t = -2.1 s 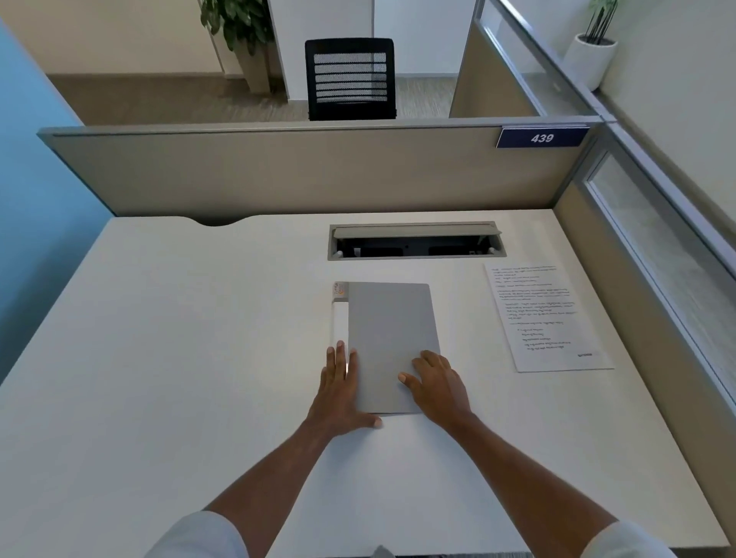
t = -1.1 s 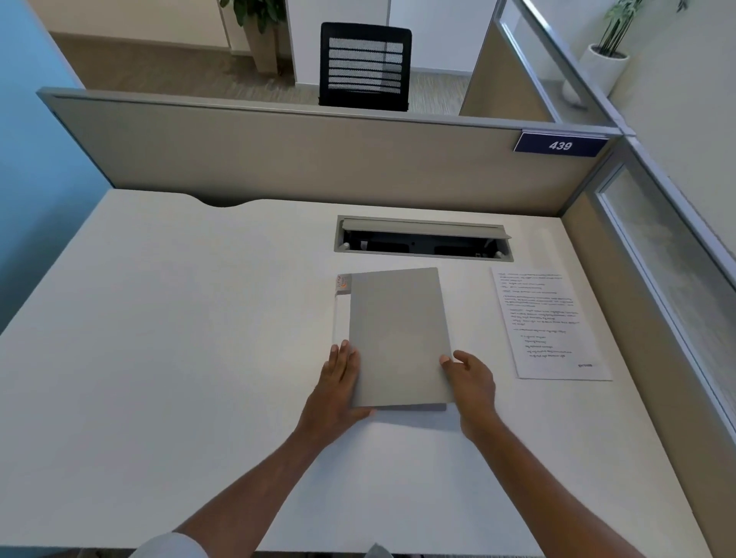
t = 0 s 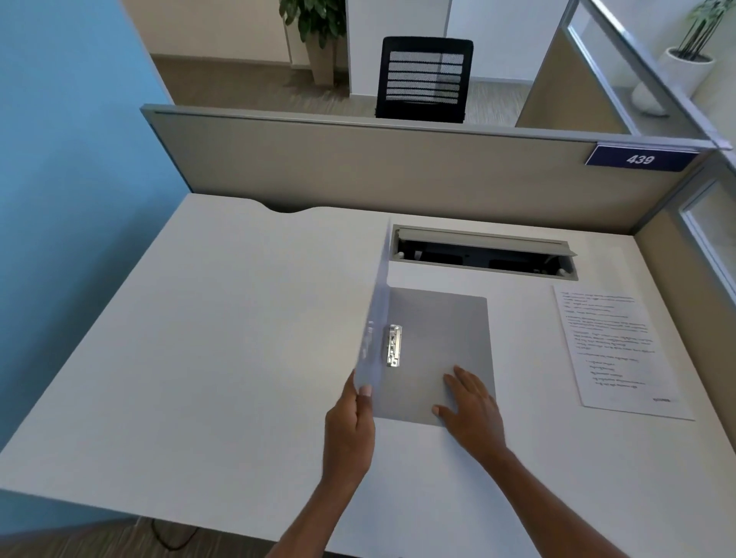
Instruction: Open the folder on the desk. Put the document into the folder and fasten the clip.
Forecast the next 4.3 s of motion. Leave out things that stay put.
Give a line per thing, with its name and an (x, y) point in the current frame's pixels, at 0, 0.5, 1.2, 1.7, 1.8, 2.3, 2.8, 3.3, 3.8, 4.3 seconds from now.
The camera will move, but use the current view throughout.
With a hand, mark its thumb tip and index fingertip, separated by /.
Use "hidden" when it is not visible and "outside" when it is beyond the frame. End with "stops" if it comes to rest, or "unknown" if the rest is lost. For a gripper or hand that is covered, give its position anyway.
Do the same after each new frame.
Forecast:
grey clip folder: (416, 345) (380, 345) (374, 347) (376, 346) (377, 347) (376, 346) (375, 345) (373, 345) (373, 347) (379, 342)
left hand: (363, 386)/(369, 377) (313, 384)/(323, 400) (330, 382)/(302, 363) (381, 408)/(389, 378) (381, 408)/(389, 379) (385, 413)/(388, 384) (387, 415)/(388, 385) (387, 415)/(388, 385) (388, 418)/(388, 386) (420, 414)/(408, 372)
right hand: (436, 407)/(448, 376) (436, 406)/(448, 374) (436, 407)/(448, 376) (437, 407)/(449, 379) (434, 400)/(443, 379) (385, 359)/(406, 354) (387, 358)/(406, 352) (389, 326)/(392, 337) (395, 300)/(399, 315) (420, 304)/(425, 305)

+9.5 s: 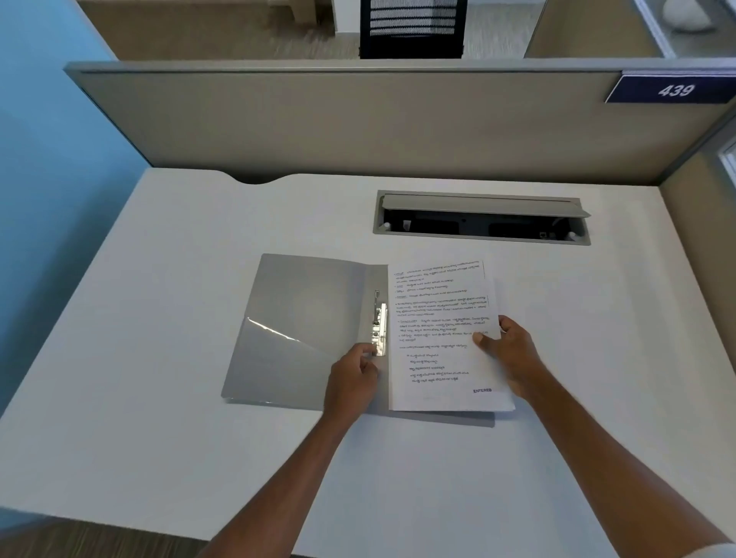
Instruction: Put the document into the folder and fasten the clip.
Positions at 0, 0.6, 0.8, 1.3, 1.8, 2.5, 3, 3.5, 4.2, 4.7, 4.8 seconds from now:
handwritten white paper document: (446, 335) (434, 338) (433, 338) stops
left hand: (366, 364)/(376, 350) (363, 358)/(367, 343) (365, 357)/(367, 343) (351, 336)/(359, 321) (368, 266)/(378, 260) (384, 275)/(386, 265) (378, 279)/(385, 266) (379, 279)/(385, 266) (380, 279)/(385, 261) (365, 291)/(375, 295) (370, 295)/(375, 296)
right hand: (474, 338)/(476, 324) (462, 340)/(466, 329) (457, 337)/(467, 329) (462, 354)/(482, 334) (480, 427)/(475, 378) (478, 427)/(483, 387) (481, 425)/(480, 401) (479, 425)/(478, 403) (472, 426)/(483, 401) (458, 390)/(477, 369) (447, 375)/(461, 355)

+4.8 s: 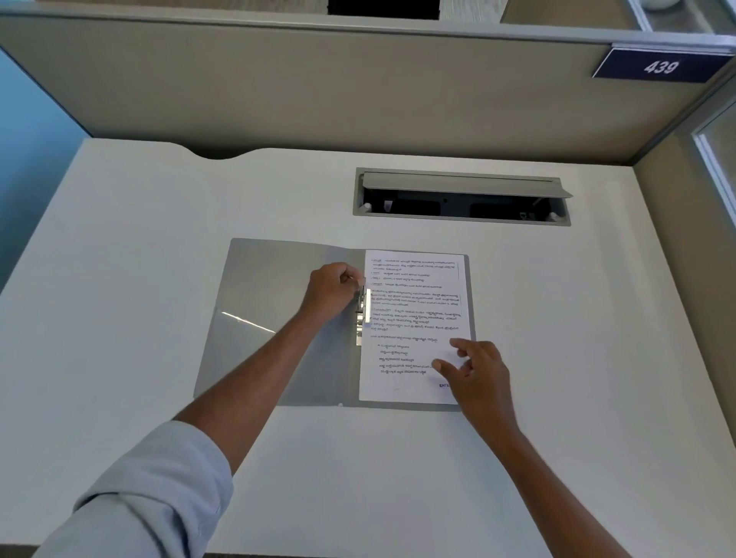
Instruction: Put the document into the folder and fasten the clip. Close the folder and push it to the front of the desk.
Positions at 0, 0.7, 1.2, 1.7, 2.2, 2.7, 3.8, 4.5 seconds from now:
grey clip folder: (340, 326) (340, 326) (340, 326) (340, 326) (338, 321) (337, 322) (423, 325) (419, 327)
left hand: (354, 282)/(359, 283) (356, 314)/(355, 310) (345, 327)/(350, 312) (343, 330)/(354, 316) (247, 301)/(246, 289) (217, 303)/(214, 298) (403, 341)/(392, 318) (390, 362)/(381, 334)
right hand: (437, 363)/(451, 342) (354, 308)/(362, 325) (351, 340)/(366, 340) (350, 347)/(370, 340) (361, 340)/(380, 341) (397, 335)/(400, 335) (463, 329)/(480, 299) (438, 367)/(459, 334)

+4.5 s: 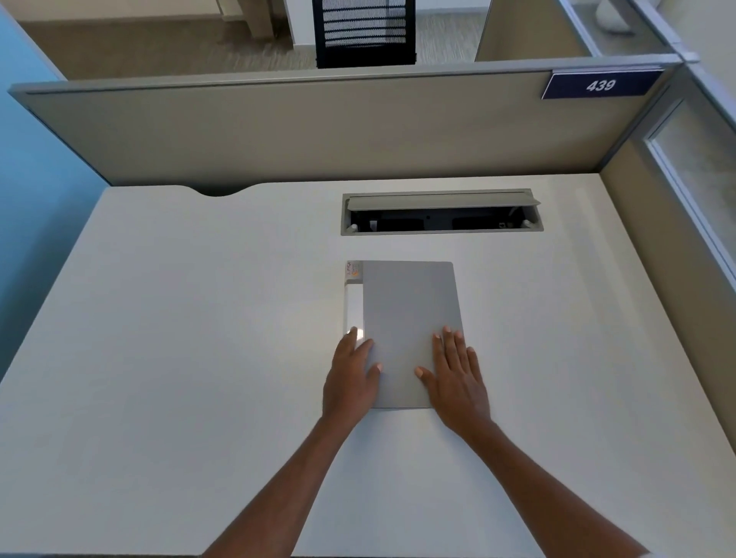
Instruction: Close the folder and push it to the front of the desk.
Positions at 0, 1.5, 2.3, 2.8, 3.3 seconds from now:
grey clip folder: (405, 333) (322, 290) (213, 233) (210, 226) (211, 225)
left hand: (377, 364)/(369, 340) (277, 312)/(271, 293) (163, 237)/(154, 231) (162, 227)/(151, 223) (167, 227)/(153, 225)
right hand: (422, 367)/(442, 335) (379, 316)/(377, 309) (249, 251)/(260, 255) (245, 242)/(248, 240) (245, 239)/(249, 238)

